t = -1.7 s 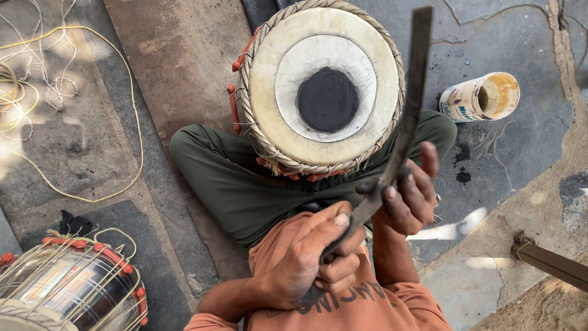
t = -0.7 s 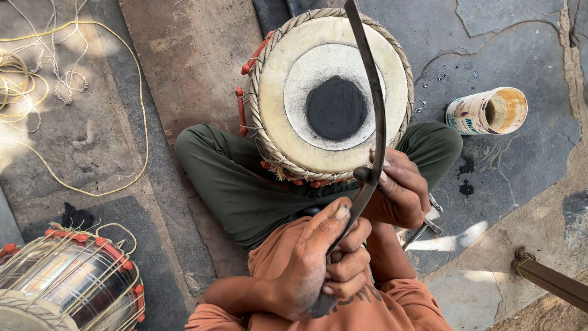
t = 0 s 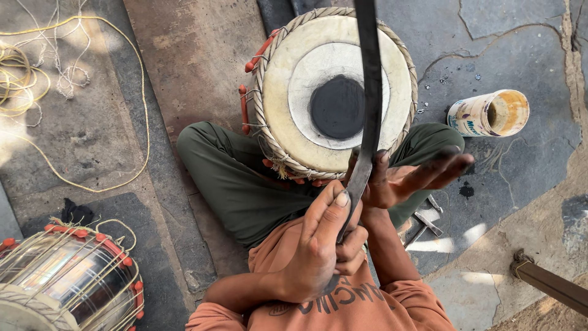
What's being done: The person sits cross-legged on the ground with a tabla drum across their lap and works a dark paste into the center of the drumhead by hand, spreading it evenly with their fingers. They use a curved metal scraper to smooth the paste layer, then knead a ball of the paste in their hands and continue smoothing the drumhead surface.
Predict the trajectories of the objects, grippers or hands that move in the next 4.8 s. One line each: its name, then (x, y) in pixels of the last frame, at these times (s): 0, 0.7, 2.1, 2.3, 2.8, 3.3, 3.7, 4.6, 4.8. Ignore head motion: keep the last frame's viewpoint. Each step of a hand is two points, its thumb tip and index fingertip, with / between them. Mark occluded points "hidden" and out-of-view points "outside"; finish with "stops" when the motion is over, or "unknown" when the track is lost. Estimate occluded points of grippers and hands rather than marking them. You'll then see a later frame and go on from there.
tabla drum with cream head and black center: (334, 94) (334, 94) (334, 94) (334, 94) (334, 89) (321, 62) (314, 36) (348, 66) (363, 57)
curved metal scraper: (371, 129) (388, 130) (269, 109) (198, 99) (232, 57) stops
left hand: (343, 195)/(337, 215) (339, 204)/(332, 213) (250, 164)/(252, 178) (197, 134)/(202, 146) (227, 78)/(205, 71) (391, 183)/(426, 133) (395, 192)/(446, 144) (323, 120)/(308, 94) (327, 111)/(298, 83)
right hand: (375, 164)/(413, 164) (358, 179)/(344, 170) (477, 111)/(481, 99) (452, 101)/(445, 87) (413, 104)/(424, 91) (408, 121)/(406, 99) (411, 114)/(412, 91) (390, 33)/outside (345, 93)/(334, 48)

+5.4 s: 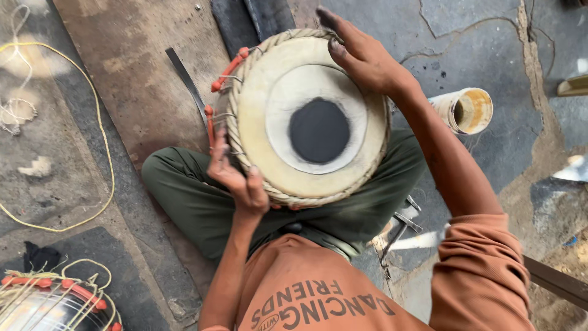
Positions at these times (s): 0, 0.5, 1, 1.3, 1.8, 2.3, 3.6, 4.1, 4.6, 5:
tabla drum with cream head and black center: (308, 118) (299, 130) (291, 131) (290, 132) (293, 129) (292, 128) (294, 126) (294, 130) (293, 130) (298, 118)
left hand: (252, 169)/(222, 146) (248, 117)/(216, 82) (387, 243)/(415, 194) (341, 139)/(339, 71) (340, 134)/(338, 65) (331, 119)/(325, 50) (363, 275)/(406, 238) (378, 298)/(423, 247) (296, 213)/(256, 181) (321, 196)/(261, 168)
right hand: (329, 61)/(322, 26) (378, 85)/(365, 71) (388, 86)/(376, 95) (386, 80)/(371, 95) (376, 88)/(389, 79) (375, 88)/(386, 89) (382, 87)/(393, 84) (375, 91)/(388, 90) (388, 86)/(406, 75) (312, 130)/(307, 96)

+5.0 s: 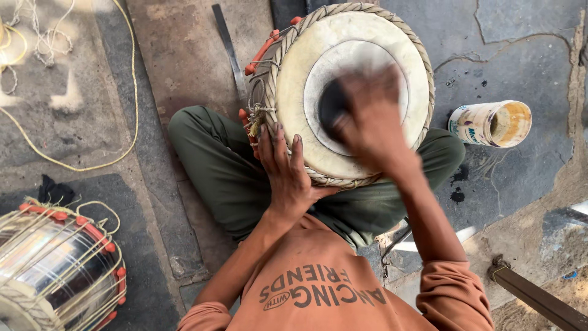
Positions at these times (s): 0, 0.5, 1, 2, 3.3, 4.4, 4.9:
tabla drum with cream head and black center: (345, 96) (357, 90) (358, 91) (355, 88) (342, 102) stops
left hand: (346, 181)/(296, 140) (356, 177)/(305, 128) (352, 181)/(305, 130) (337, 174)/(283, 136) (375, 154)/(383, 84) (311, 213)/(310, 211) (295, 215)/(301, 208)
right hand: (350, 113)/(352, 78) (332, 123)/(325, 80) (365, 62)/(371, 31) (292, 81)/(303, 40) outside (318, 244)/(304, 234) outside

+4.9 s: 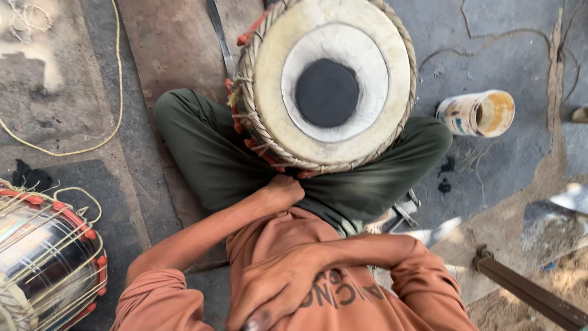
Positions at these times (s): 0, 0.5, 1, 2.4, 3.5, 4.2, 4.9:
tabla drum with cream head and black center: (324, 81) (324, 81) (324, 81) (324, 81) (324, 81) (328, 85) (333, 90)
smooth black ball: hidden hidden (319, 183) (368, 212) (371, 142) (365, 94) (397, 77)
left hand: (283, 205)/(289, 199) (284, 205)/(287, 192) (298, 201)/(315, 153) (377, 231)/(362, 194) (329, 124)/(325, 65) (288, 72)/(291, 30) (287, 89)/(280, 42)
right hand: (259, 327)/(263, 321) (262, 327)/(264, 320) (341, 204)/(367, 175) (414, 225)/(415, 204) (435, 153)/(376, 136) (385, 90)/(357, 60) (454, 59)/(414, 74)

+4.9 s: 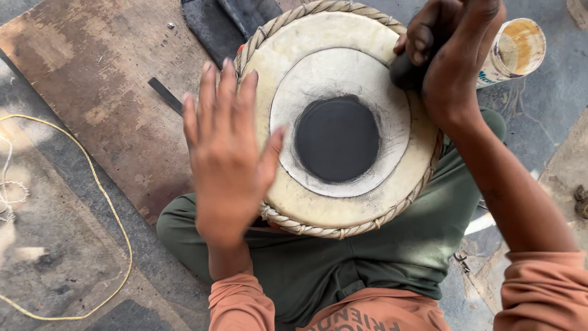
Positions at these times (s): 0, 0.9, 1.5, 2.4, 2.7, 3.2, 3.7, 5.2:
tabla drum with cream head and black center: (338, 120) (333, 119) (331, 121) (339, 120) (344, 112) (349, 113) (343, 120) (336, 144)
smooth black ball: (411, 69) (372, 224) (386, 72) (329, 154) (333, 109) (338, 35) hidden (348, 54)
left hand: (286, 144)/(254, 99) (263, 121)/(247, 85) (273, 117)/(254, 89) (276, 117)/(249, 91) (272, 109)/(237, 89) (271, 101)/(234, 79) (251, 98)/(217, 85) (362, 257)/(336, 262)
right hand: (492, 14)/(428, 55) (401, 138)/(361, 148) (429, 48)/(373, 76) (338, 122)/(320, 123) (309, 194)/(292, 186) outside/(331, 5) (307, 121)/(290, 108) (347, 21)/(331, 27)

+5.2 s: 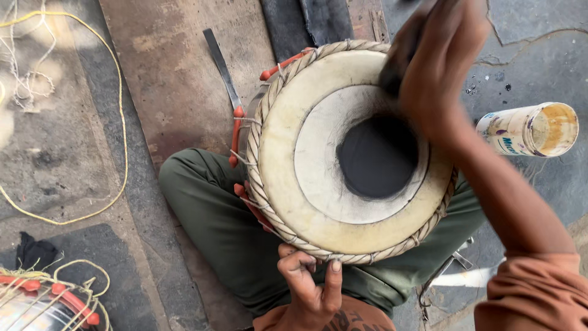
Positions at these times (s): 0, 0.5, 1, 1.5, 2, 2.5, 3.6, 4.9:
tabla drum with cream head and black center: (352, 152) (352, 149) (349, 150) (349, 149) (360, 146) (342, 143) (343, 139) (336, 141)
smooth black ball: (395, 75) (417, 101) (439, 127) (402, 187) (365, 246) hidden hidden hidden
left hand: (335, 264)/(310, 260) (331, 263)/(302, 258) (325, 262)/(298, 263) (321, 261)/(295, 271) (381, 258)/(344, 240) (401, 228)/(380, 230) (424, 193)/(399, 191) (455, 176)/(456, 171)
right hand: (406, 45)/(389, 46) (388, 123)/(385, 115) (485, 93)/(448, 81) (425, 172)/(401, 126) (418, 250)/(351, 203) (422, 89)/(414, 44) (416, 89)/(414, 45) (437, 56)/(427, 34)

